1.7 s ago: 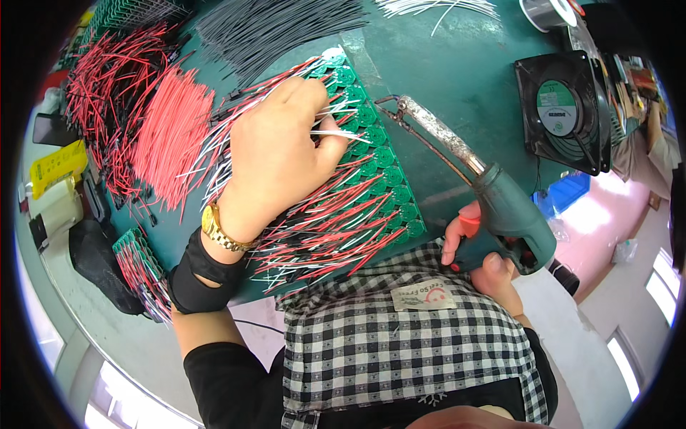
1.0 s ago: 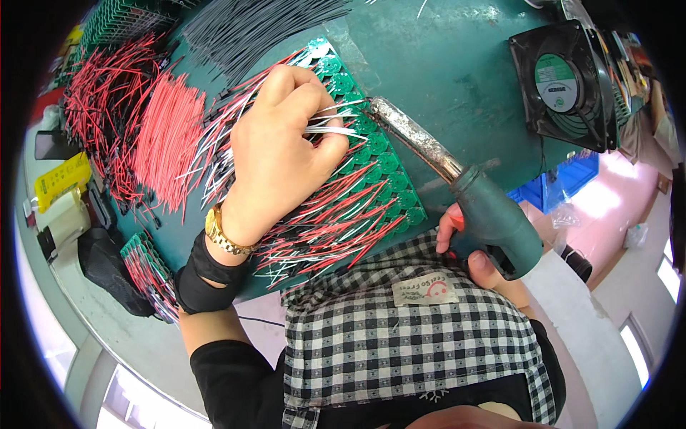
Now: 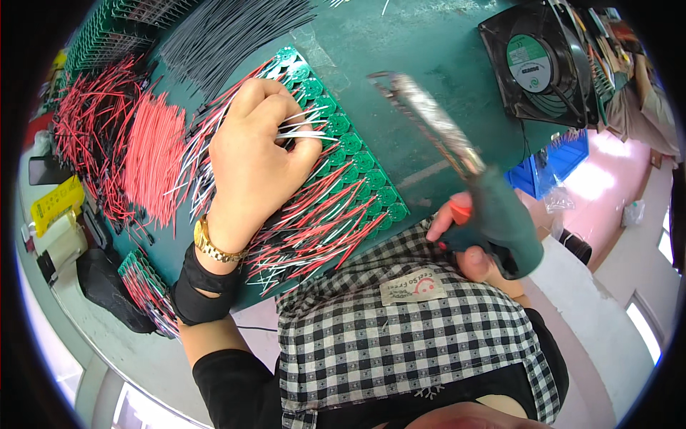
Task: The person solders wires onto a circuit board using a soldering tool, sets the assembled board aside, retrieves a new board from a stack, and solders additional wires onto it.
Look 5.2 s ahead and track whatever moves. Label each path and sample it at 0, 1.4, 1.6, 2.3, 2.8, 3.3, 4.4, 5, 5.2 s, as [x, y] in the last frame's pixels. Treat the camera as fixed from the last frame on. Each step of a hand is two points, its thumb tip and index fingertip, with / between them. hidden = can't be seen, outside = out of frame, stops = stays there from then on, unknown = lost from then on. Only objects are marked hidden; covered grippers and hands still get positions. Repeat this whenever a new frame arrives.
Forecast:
green soldering gun: [488, 193] [447, 209] [465, 211] [501, 200] [482, 209] [467, 223] [481, 226] [483, 240] [482, 244]
small bunch of white wires: [302, 128] [315, 143] [314, 147] [352, 162] [345, 170] [337, 174] [335, 182] [149, 213] [353, 204]
left hand: [304, 125]/[294, 121] [312, 145]/[310, 135] [309, 146]/[307, 139] [326, 159]/[363, 127] [330, 176]/[332, 173] [320, 180]/[323, 176] [328, 189]/[325, 186] [191, 197]/[181, 191] [343, 211]/[342, 208]
right hand: [459, 255]/[448, 205] [440, 263]/[427, 226] [449, 262]/[430, 224] [490, 254]/[469, 203] [471, 258]/[452, 222] [459, 262]/[444, 233] [464, 274]/[451, 240] [470, 286]/[460, 241] [466, 283]/[456, 253]

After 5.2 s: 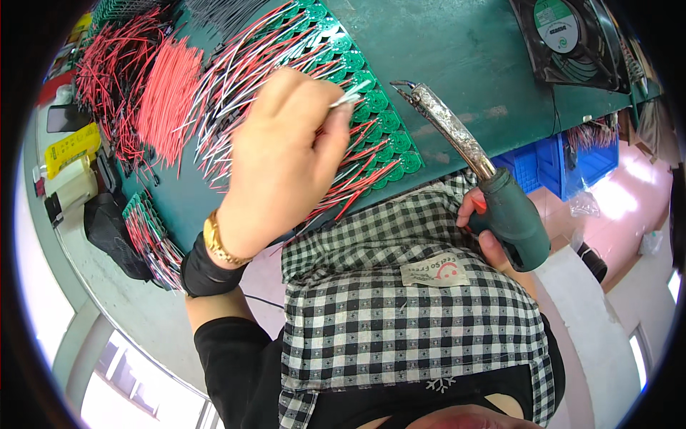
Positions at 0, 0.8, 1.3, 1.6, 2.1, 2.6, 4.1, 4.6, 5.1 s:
green soldering gun: [499, 189] [486, 186] [480, 185] [497, 183] [501, 205] [486, 203] [483, 210] [494, 214] [492, 216]
small bunch of white wires: [345, 98] [359, 111] [358, 110] [349, 111] [367, 138] [373, 140] [368, 156] [364, 161] [363, 163]
left hand: [335, 107]/[332, 98] [348, 117]/[347, 113] [344, 115]/[345, 113] [342, 116]/[341, 112] [356, 136]/[357, 131] [357, 140]/[360, 133] [355, 146]/[354, 139] stops
right hand: [480, 234]/[469, 199] [477, 236]/[462, 199] [468, 231]/[459, 194] [478, 234]/[462, 196] [480, 257]/[470, 209] [475, 248]/[464, 214] [471, 257]/[461, 216] [469, 261]/[466, 212] [473, 260]/[463, 220]

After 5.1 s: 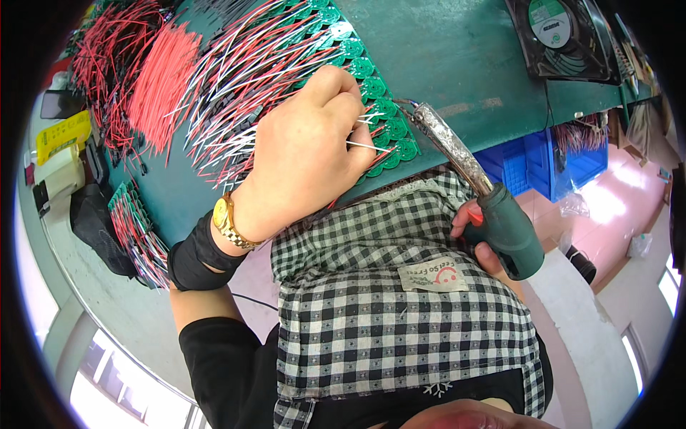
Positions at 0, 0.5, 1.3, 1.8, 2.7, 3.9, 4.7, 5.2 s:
green soldering gun: [497, 204] [501, 206] [517, 203] [492, 208] [507, 209] [494, 222] [506, 206] [493, 204]
small bunch of white wires: [362, 142] [355, 115] [401, 130] [389, 141] [385, 142] [386, 171] [353, 169] [375, 200]
left hand: [353, 125]/[352, 119] [354, 120]/[334, 116] [385, 139]/[394, 131] [367, 139]/[376, 136] [368, 144]/[370, 142] [373, 158]/[381, 156] [375, 142]/[371, 133] [376, 150]/[396, 132]
right hand: [480, 250]/[466, 209] [481, 252]/[473, 200] [500, 251]/[488, 201] [481, 229]/[474, 206] [489, 250]/[477, 211] [481, 246]/[471, 232] [490, 248]/[475, 214] [484, 247]/[472, 208]

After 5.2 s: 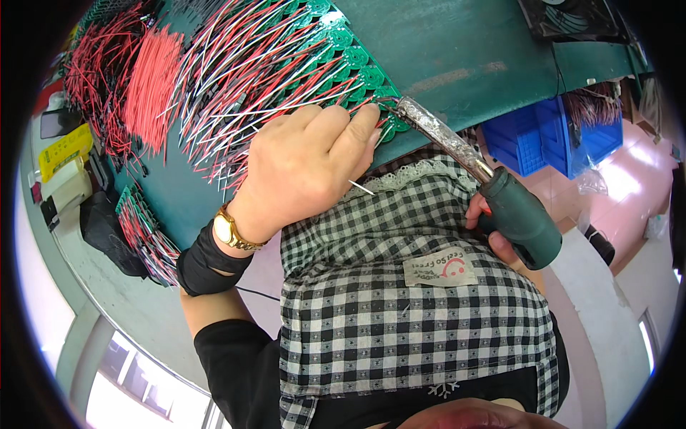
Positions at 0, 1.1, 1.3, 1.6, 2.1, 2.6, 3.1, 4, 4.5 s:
green soldering gun: [502, 188] [550, 126] [601, 85] [636, 102] [650, 100] [641, 127] hidden hidden outside
small bunch of white wires: [359, 187] [355, 176] [260, 152] hidden hidden hidden hidden hidden hidden
green circuit board panel with wires: [339, 62] [339, 62] [339, 62] [339, 62] [339, 62] [336, 115] [347, 97] stops
left hand: [359, 131]/[377, 108] [347, 129]/[370, 97] [316, 86]/[342, 10] unknown
right hand: [491, 238]/[478, 192] [542, 203]/[500, 146] [598, 186]/[547, 108] [626, 203]/[581, 105] [643, 193]/[605, 99] [595, 277]/[573, 133] [608, 240]/[523, 67] [616, 98]/[537, 13] [552, 27]/outside

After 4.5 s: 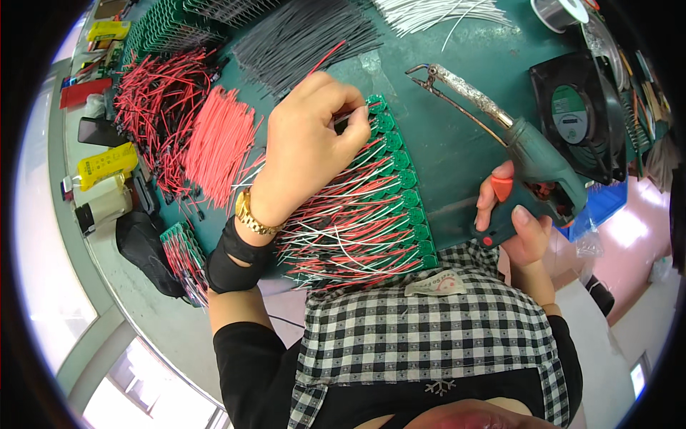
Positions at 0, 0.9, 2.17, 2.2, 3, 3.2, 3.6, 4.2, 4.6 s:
green soldering gun: [526, 143] [470, 156] [470, 168] [468, 168] [467, 171] [470, 174] [487, 187] [507, 188] [514, 197]
left hand: [357, 111]/[355, 108] [346, 108]/[339, 107] [346, 120]/[342, 117] [345, 119]/[342, 116] [345, 117]/[344, 116] [345, 118]/[344, 117] [348, 118]/[345, 117] [347, 100]/[340, 97] [322, 52]/[315, 51]
right hand: [517, 211]/[497, 167] [460, 218]/[452, 198] [460, 233]/[459, 188] [459, 233]/[456, 192] [454, 234]/[447, 213] [451, 236]/[446, 207] [462, 248]/[463, 199] [477, 256]/[486, 202] [483, 256]/[490, 221]

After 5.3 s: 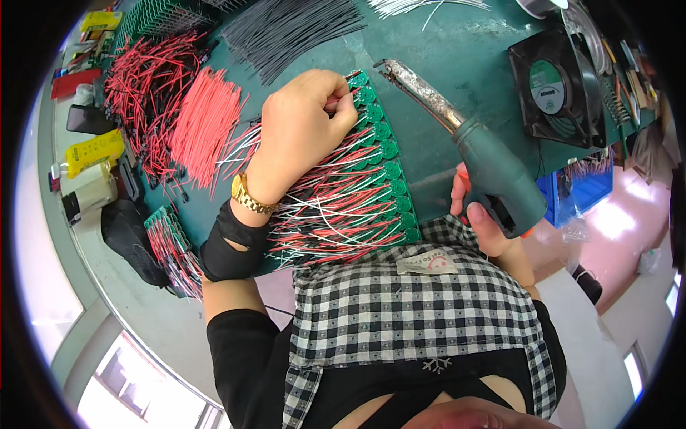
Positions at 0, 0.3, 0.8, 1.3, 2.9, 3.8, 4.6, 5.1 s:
green soldering gun: [475, 143] [461, 152] [458, 152] [466, 154] [468, 159] [502, 146] [467, 150] [481, 156]
red and black lead wire: [334, 102] [346, 103] [351, 104] [349, 102] [354, 101] [339, 100] [349, 97] [350, 98]
left hand: [344, 97]/[341, 94] [342, 101]/[338, 98] [342, 103]/[340, 101] [343, 103]/[340, 102] [342, 110]/[338, 109] [354, 109]/[350, 102] [359, 99]/[354, 96] [359, 99]/[354, 96]
right hand: [465, 211]/[460, 163] [450, 213]/[447, 199] [447, 215]/[443, 201] [452, 215]/[448, 194] [452, 224]/[449, 189] [518, 217]/[475, 173] [473, 220]/[447, 182] [483, 224]/[455, 180]

